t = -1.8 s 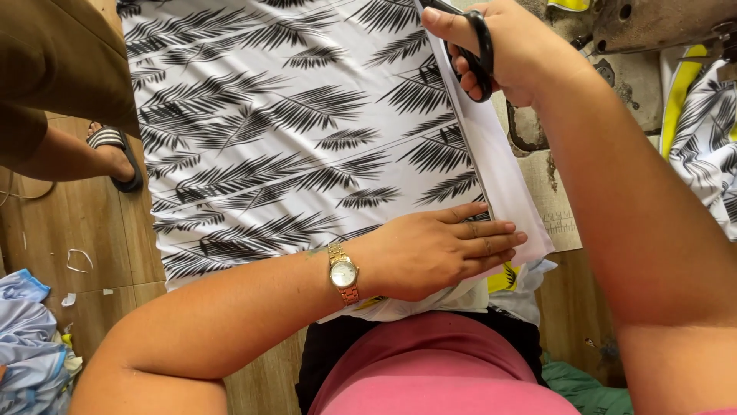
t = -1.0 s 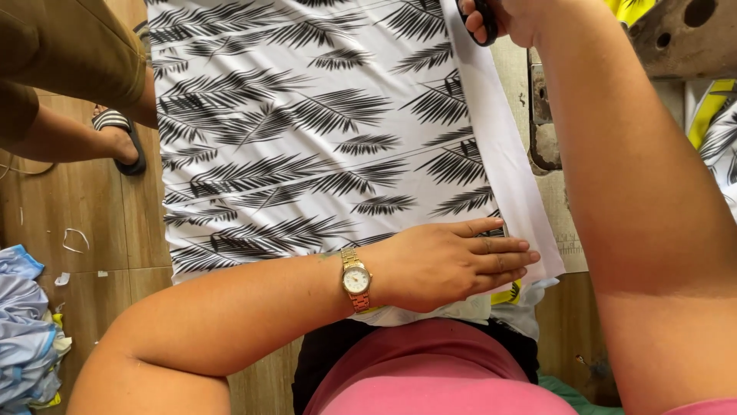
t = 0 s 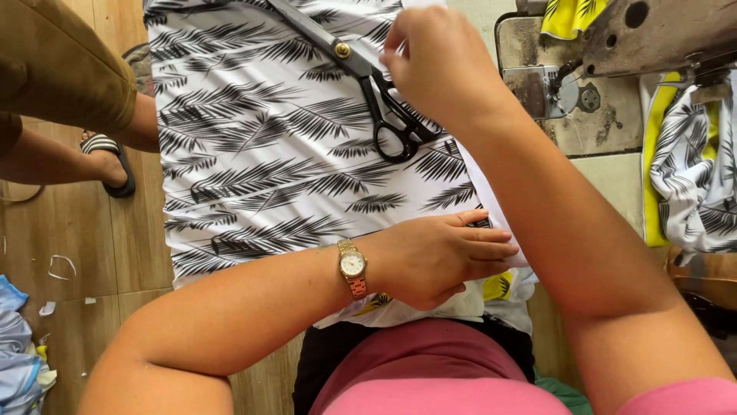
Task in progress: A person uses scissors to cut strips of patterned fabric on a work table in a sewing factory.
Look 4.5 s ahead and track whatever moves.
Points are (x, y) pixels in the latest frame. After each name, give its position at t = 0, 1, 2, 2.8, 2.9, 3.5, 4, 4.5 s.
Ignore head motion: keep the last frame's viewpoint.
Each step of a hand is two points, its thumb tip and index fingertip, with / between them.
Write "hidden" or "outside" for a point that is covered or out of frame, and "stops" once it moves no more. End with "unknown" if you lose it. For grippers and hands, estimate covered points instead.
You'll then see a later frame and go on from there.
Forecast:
large black tailor's scissors: (351, 60) hidden (387, 129) (556, 171) (576, 171) (544, 162) (549, 159) (551, 158)
white palm-leaf print fabric panel: (305, 138) (305, 138) (305, 138) (311, 136) (312, 135) (316, 133) (324, 172) (311, 159)
wide white fabric strip: (484, 190) (415, 405) hidden hidden hidden hidden hidden hidden
left hand: (458, 291)/(516, 265) (386, 343)/(381, 349) (370, 359)/(362, 348) unknown

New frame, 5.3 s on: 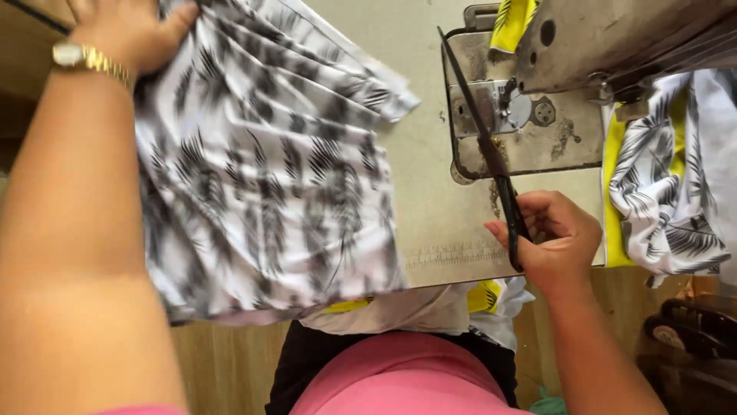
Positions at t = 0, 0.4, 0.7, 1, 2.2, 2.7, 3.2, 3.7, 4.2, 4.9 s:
large black tailor's scissors: (492, 156) (496, 151) (491, 152) (497, 151) (478, 163) (483, 162) (493, 162) (523, 308) (560, 344) (513, 318)
white palm-leaf print fabric panel: (274, 140) (269, 126) (286, 141) (276, 145) (264, 121) (267, 135) (271, 153) (278, 167) (298, 177) (284, 187)
right hand: (487, 222)/(513, 207) (489, 219)/(514, 206) (486, 219)/(511, 206) (488, 214)/(514, 200) (477, 228)/(504, 212) (489, 224)/(511, 209) (487, 219)/(512, 208) (564, 396)/(562, 377) outside/(567, 412) (548, 408)/(528, 388)

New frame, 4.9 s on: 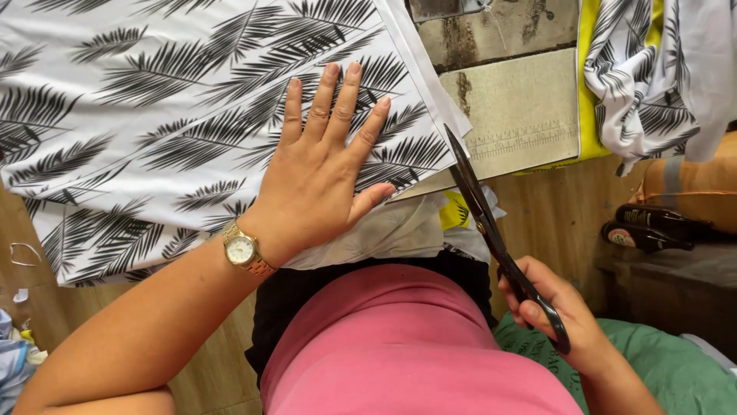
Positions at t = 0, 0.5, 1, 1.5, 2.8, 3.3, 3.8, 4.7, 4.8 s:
large black tailor's scissors: (486, 226) (487, 217) (482, 203) (466, 176) (437, 98) (433, 95) (416, 56) outside outside
left hand: (399, 189)/(391, 99) (399, 189)/(392, 99) (398, 190)/(391, 100) (400, 189)/(391, 98) (421, 193)/(457, 146) stops
right hand: (523, 304)/(503, 291) (529, 293)/(509, 287) (509, 276)/(511, 277) (488, 246)/(494, 252) (471, 179)/(488, 200) (459, 163)/(477, 178) (438, 114)/(462, 138) (390, 18)/(414, 59) (382, 9)/(410, 49)

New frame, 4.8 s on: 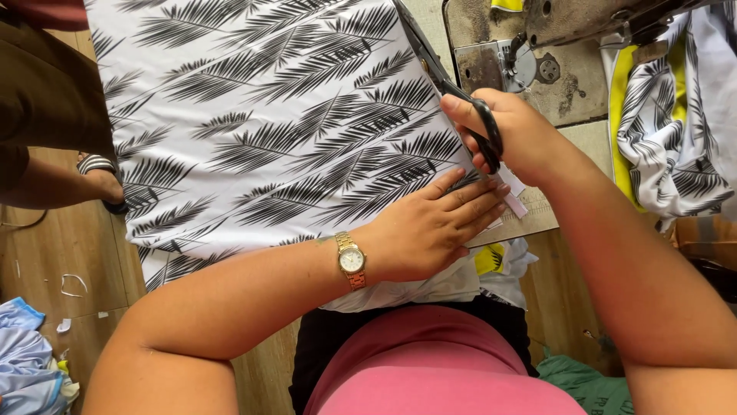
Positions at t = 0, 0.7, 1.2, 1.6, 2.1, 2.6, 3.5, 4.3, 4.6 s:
large black tailor's scissors: (438, 71) (414, 27) (424, 22) (428, 20) (425, 14) outside (375, 51) (364, 52) (358, 35)
narrow white fabric strip: (507, 188) (507, 188) (507, 188) (507, 188) (507, 188) (507, 188) (314, 308) hidden hidden
left hand: (470, 245)/(505, 207) (472, 244)/(504, 207) (472, 245)/(505, 207) (470, 245)/(505, 206) (470, 244)/(505, 208) (471, 246)/(505, 208) (234, 370)/(245, 383) outside (391, 382)/(450, 349)
right hand: (445, 99)/(467, 128) (413, 50)/(443, 73) (391, 13)/(425, 47) outside/(409, 17) outside outside (360, 67)/(379, 67) (358, 85)/(379, 84) (365, 88)/(385, 85)

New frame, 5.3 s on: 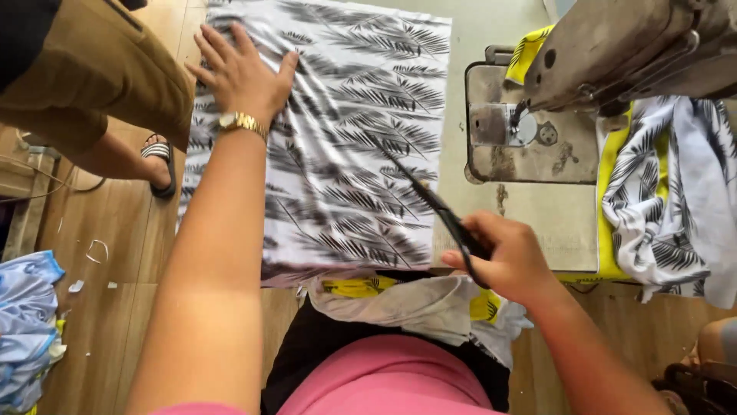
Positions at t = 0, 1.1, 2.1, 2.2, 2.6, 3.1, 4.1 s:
large black tailor's scissors: (435, 204) (529, 157) (512, 168) (510, 169) (535, 300) (520, 323) (486, 298)
white palm-leaf print fabric panel: (322, 138) (336, 135) (338, 134) (327, 140) (295, 141) (306, 165) (304, 120)
left hand: (294, 49)/(230, 19) (427, 233)/(457, 166) (453, 132)/(428, 70) (442, 161)/(424, 97) (367, 112)/(341, 63) (425, 213)/(411, 129) (429, 229)/(417, 132)
right hand: (447, 254)/(464, 244) (502, 234)/(517, 215) (491, 234)/(511, 218) (496, 244)/(511, 228) (556, 379)/(548, 370) (551, 403)/(522, 391) (492, 376)/(500, 376)

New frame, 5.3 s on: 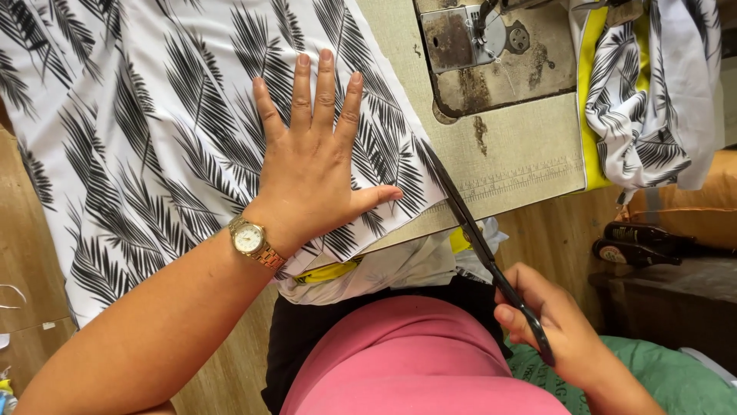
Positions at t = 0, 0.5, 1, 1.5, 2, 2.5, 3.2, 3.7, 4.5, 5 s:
large black tailor's scissors: (470, 228) (465, 215) (470, 200) (456, 187) (448, 167) (441, 158) (425, 127) (414, 111) (440, 108) (503, 203)
white palm-leaf print fabric panel: (207, 133) (207, 133) (207, 133) (207, 133) (207, 133) (207, 133) (207, 133) (207, 133) (208, 76) (242, 125)
left hand: (405, 195)/(358, 71) (415, 190)/(378, 88) (406, 259)/(443, 192) (403, 251)/(446, 194) (404, 241)/(450, 196) (406, 240)/(454, 199) (406, 244)/(461, 206) (407, 247)/(454, 212) (400, 185)/(409, 111) (441, 257)/(458, 181)
right hand: (496, 308)/(503, 305) (487, 287)/(505, 292) (509, 270)/(526, 285) (483, 256)/(500, 265) (475, 230)/(495, 241) (463, 216)/(486, 230) (443, 179)/(469, 193) (426, 161)/(453, 178) (465, 138)/(469, 173) (532, 267)/(536, 279)

